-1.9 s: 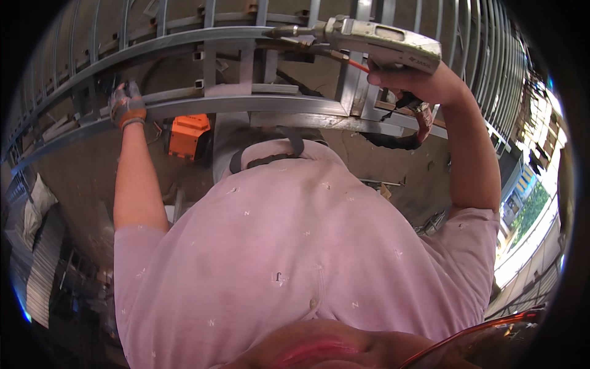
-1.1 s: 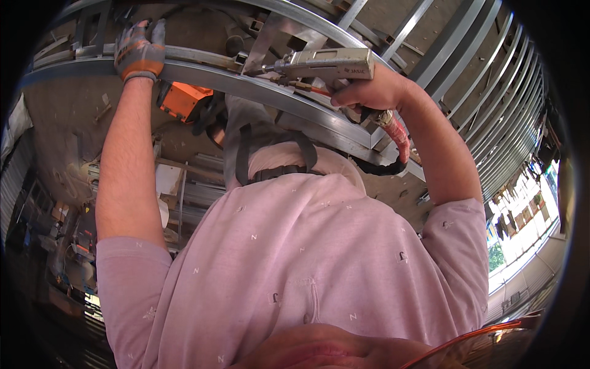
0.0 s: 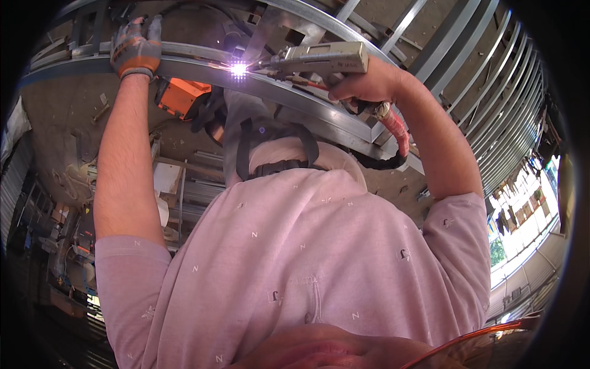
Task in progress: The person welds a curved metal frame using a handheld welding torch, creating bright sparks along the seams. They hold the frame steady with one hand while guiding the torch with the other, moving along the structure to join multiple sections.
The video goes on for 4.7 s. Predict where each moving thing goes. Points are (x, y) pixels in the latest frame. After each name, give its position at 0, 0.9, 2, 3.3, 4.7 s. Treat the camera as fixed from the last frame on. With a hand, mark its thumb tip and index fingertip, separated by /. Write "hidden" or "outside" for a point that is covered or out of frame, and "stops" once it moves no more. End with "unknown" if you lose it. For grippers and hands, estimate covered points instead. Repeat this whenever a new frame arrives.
silver handheld laser welding torch: (325, 62) (329, 63) (365, 90) (365, 92) (348, 111)
right hand: (334, 96)/(328, 84) (339, 98)/(331, 84) (375, 122)/(365, 105) (374, 124)/(362, 100) (354, 133)/(360, 116)

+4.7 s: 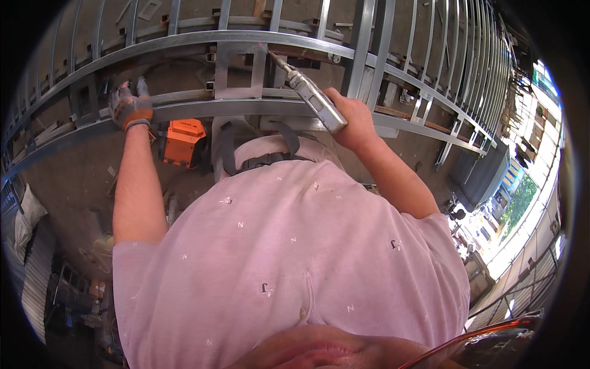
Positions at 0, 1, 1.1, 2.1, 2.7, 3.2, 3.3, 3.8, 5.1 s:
silver handheld laser welding torch: (315, 100) (302, 84) (301, 84) (307, 83) (274, 85) (259, 77) (258, 77) (260, 76) (271, 76)
left hand: (141, 79)/(125, 80) (136, 69)/(114, 71) (134, 69)/(113, 70) (135, 66)/(114, 64) (139, 68)/(117, 69) stops
right hand: (328, 116)/(326, 99) (314, 103)/(315, 83) (314, 101)/(314, 81) (318, 101)/(319, 82) (290, 104)/(290, 83) (279, 94)/(281, 79) (279, 94)/(281, 79) (278, 93)/(280, 78) (286, 93)/(289, 77)

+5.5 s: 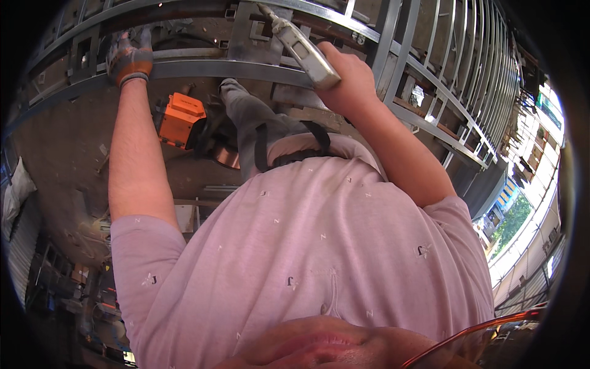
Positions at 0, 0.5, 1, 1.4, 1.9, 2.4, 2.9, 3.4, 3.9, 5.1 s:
silver handheld laser welding torch: (307, 55) (395, 104) (385, 109) (363, 100) (335, 92) (332, 89) (328, 86) (330, 81) (328, 82) (329, 86)
left hand: (146, 29)/(124, 29) (140, 36)/(123, 37) (155, 57)/(150, 54) (336, 155)/(343, 146) (319, 155)/(329, 156) (320, 139)/(332, 148) (305, 148)/(317, 151) (311, 156)/(324, 158) (311, 147)/(322, 153) (315, 149)/(326, 157)
right hand: (318, 77)/(321, 59) (376, 107)/(381, 103) (372, 108)/(380, 108) (364, 91)/(381, 92) (348, 106)/(359, 93) (346, 102)/(358, 92) (345, 98)/(358, 89) (346, 93)/(357, 88) (345, 94)/(357, 89) (344, 100)/(355, 95)

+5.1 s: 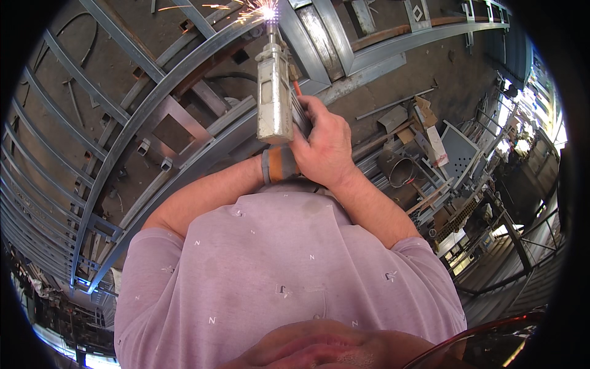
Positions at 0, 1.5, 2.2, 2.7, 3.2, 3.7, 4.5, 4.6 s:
silver handheld laser welding torch: (275, 96) hidden outside outside outside outside outside outside
left hand: (312, 153)/(329, 148) (181, 145)/(177, 111) (168, 14)/outside (154, 15)/outside (152, 29)/outside (164, 16)/outside (161, 20)/outside (161, 20)/outside

